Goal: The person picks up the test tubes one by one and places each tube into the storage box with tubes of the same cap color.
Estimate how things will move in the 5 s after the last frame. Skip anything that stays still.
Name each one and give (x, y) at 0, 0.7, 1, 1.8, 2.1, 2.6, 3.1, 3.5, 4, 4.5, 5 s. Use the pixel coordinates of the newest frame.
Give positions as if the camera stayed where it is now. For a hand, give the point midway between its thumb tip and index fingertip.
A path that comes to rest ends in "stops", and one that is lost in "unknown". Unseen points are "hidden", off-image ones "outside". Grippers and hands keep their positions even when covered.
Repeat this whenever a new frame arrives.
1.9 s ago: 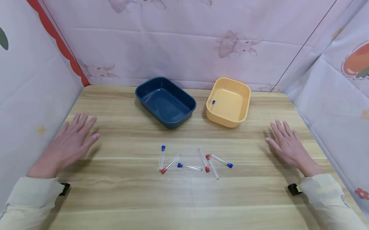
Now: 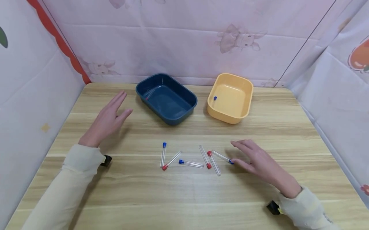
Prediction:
dark blue storage box: (166, 98) (166, 98) (166, 98) (167, 99) (167, 99) (167, 99) (167, 99) (165, 100) (164, 101) (162, 104) (159, 106)
red-capped test tube: (214, 163) (214, 163) (214, 163) (214, 163) (214, 163) (215, 165) (215, 164) (215, 163) (219, 156) (219, 155) (220, 153)
left hand: (127, 100) (136, 89) (139, 88) unknown
right hand: (230, 151) (220, 160) (213, 163) (210, 165) (209, 165) (209, 165) (210, 166) (211, 164) (214, 157) unknown

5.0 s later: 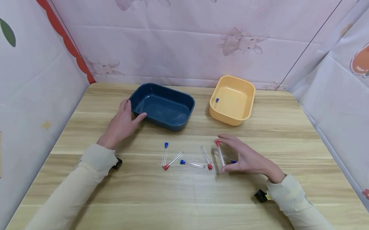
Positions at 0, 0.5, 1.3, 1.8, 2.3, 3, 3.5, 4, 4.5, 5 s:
red-capped test tube: (221, 154) (221, 152) (219, 146) (216, 140) (207, 125) (192, 111) (183, 106) (170, 104) (162, 106) (156, 109)
left hand: (135, 106) (134, 112) (134, 120) (134, 113) (137, 111) (138, 112) (136, 112) (135, 113) unknown
right hand: (216, 155) (216, 153) (215, 147) (212, 141) (203, 127) (188, 111) (179, 106) (166, 105) (158, 106) (152, 109)

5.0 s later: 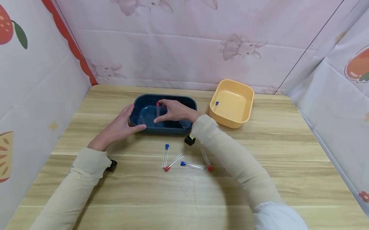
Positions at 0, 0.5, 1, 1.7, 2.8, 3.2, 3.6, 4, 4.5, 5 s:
right hand: (154, 111) (153, 113) (152, 114) (151, 114) (175, 110) (191, 118) (201, 130) (206, 144) (206, 154) (204, 158)

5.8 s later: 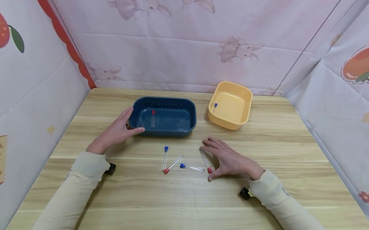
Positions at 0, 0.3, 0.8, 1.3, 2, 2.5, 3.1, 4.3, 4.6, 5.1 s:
red-capped test tube: (206, 161) (206, 161) (205, 162) (205, 163) (207, 156) (207, 148) (202, 131) (188, 111) (184, 109) (178, 107)
right hand: (201, 163) (201, 163) (200, 163) (201, 164) (203, 157) (203, 149) (199, 133) (185, 113) (180, 111) (174, 108)

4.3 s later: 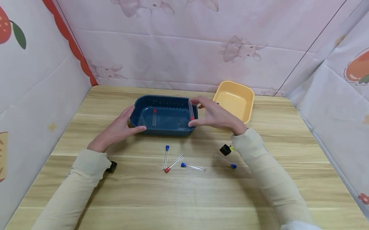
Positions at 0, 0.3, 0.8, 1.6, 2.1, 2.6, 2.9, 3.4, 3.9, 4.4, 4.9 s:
red-capped test tube: (191, 111) (187, 108) (180, 106) (168, 108) (163, 112) (163, 114) (162, 115) (161, 117) stops
right hand: (187, 112) (183, 110) (176, 108) (164, 109) (159, 112) (159, 114) (158, 116) (158, 117) (159, 113) (163, 110) (170, 114)

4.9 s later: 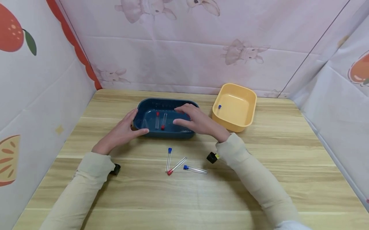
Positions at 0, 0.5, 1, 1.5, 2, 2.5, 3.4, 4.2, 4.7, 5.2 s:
red-capped test tube: (177, 166) (177, 166) (177, 166) (177, 166) (177, 166) (177, 166) (178, 162) (186, 156) (191, 154) (194, 154)
right hand: (172, 116) (178, 125) (181, 138) (179, 153) (175, 162) (174, 164) (177, 161) (185, 156) (188, 155) (191, 151)

